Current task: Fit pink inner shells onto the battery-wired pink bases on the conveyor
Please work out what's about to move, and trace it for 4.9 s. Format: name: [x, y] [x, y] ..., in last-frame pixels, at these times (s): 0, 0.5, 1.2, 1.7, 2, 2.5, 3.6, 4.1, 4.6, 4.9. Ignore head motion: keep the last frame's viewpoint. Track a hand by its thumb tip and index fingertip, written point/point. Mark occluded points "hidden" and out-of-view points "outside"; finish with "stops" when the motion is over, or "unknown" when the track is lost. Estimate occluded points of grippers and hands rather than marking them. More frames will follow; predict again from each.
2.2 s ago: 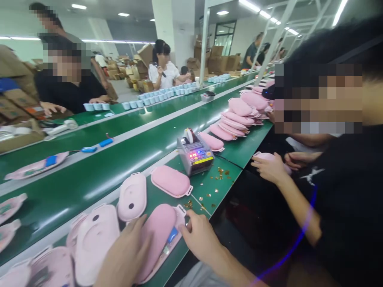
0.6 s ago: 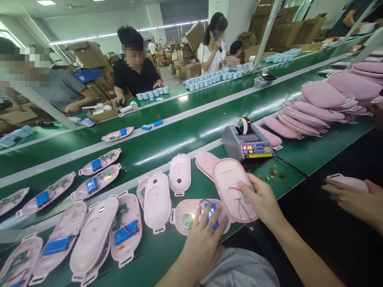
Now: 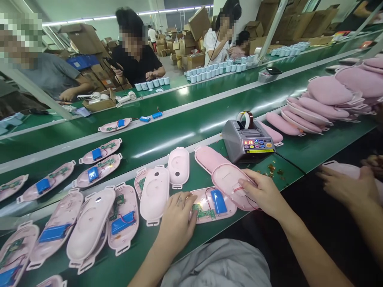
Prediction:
pink oval cover shell: [235, 187] [216, 187] [212, 182] [214, 178] [216, 174] [207, 184] [198, 192] [200, 193] [205, 185] [204, 188]
left hand: [190, 206]/[196, 198] [191, 198]/[195, 200] [192, 193]/[192, 193] [193, 200]/[191, 191] [182, 206]/[190, 203] [190, 197]/[185, 190] [194, 199]/[193, 191] [195, 196]/[199, 189] [203, 194]/[196, 185] [200, 195]/[191, 186]
right hand: [239, 180]/[234, 179] [221, 180]/[214, 179] [211, 186]/[215, 171] [213, 180]/[218, 169] [217, 178]/[222, 167] [207, 187]/[210, 173] [201, 189]/[198, 189] [202, 189]/[196, 181] [290, 177]/[276, 181] [255, 150]/[252, 158]

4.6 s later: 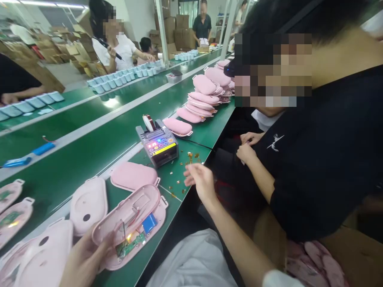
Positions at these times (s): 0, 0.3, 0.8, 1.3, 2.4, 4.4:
pink oval cover shell: [127, 215] [125, 220] [123, 221] [117, 233] [112, 225] [125, 211]
pink base with blue battery: [138, 238] [138, 238] [138, 238] [138, 238] [138, 238] [115, 222]
left hand: [120, 231]/[119, 221] [112, 238]/[113, 227] [107, 241]/[114, 223] [108, 248]/[116, 226] [92, 244]/[96, 228] [109, 243]/[105, 212]
right hand: [188, 167]/[186, 173] [164, 154]/[168, 161] [133, 202]/[143, 202] [115, 225]/[117, 221] [150, 181]/[156, 179] [128, 205]/[148, 178]

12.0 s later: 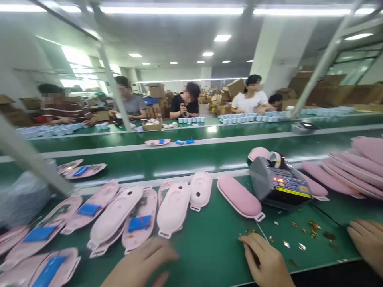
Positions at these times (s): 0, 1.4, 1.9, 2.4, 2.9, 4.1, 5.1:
pink oval cover shell: [239, 197] [256, 210] [243, 229] [228, 231] [260, 208] [235, 215] [225, 215]
pink base with blue battery: [241, 204] [253, 225] [237, 242] [229, 244] [247, 247] stops
left hand: [178, 251]/[189, 232] [257, 249]/[259, 204] [254, 255]/[239, 209] [215, 249]/[221, 208] [211, 241]/[217, 233] [230, 215]/[218, 206] [223, 217]/[227, 209]
right hand: [248, 245]/[239, 240] [294, 192]/[289, 199] [300, 202]/[297, 211] [238, 277]/[221, 219] [264, 202]/[257, 186] [229, 210]/[222, 190] [227, 208]/[227, 215]

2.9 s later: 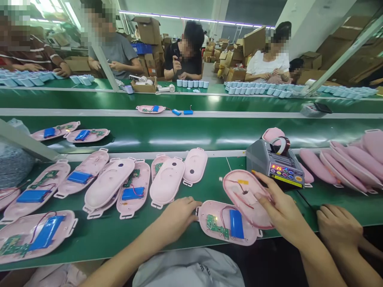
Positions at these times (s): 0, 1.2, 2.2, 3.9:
pink oval cover shell: [250, 199] [224, 202] [213, 199] [223, 181]
left hand: [197, 218]/[204, 210] [218, 198]/[208, 189] [211, 198]/[217, 191] [213, 188]/[212, 184]
right hand: [255, 192]/[251, 174] [219, 194]/[214, 174] [216, 192]/[216, 196] [217, 205]/[215, 212]

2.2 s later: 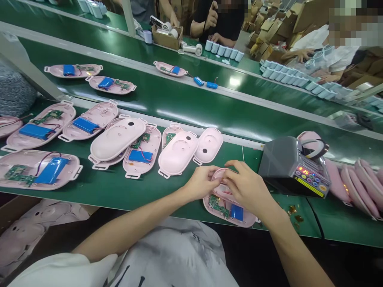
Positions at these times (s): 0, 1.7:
pink oval cover shell: [226, 183] [240, 167]
left hand: [222, 181]/[228, 176] [227, 172]/[226, 167]
right hand: [229, 176]/[226, 180] [229, 189]/[223, 194]

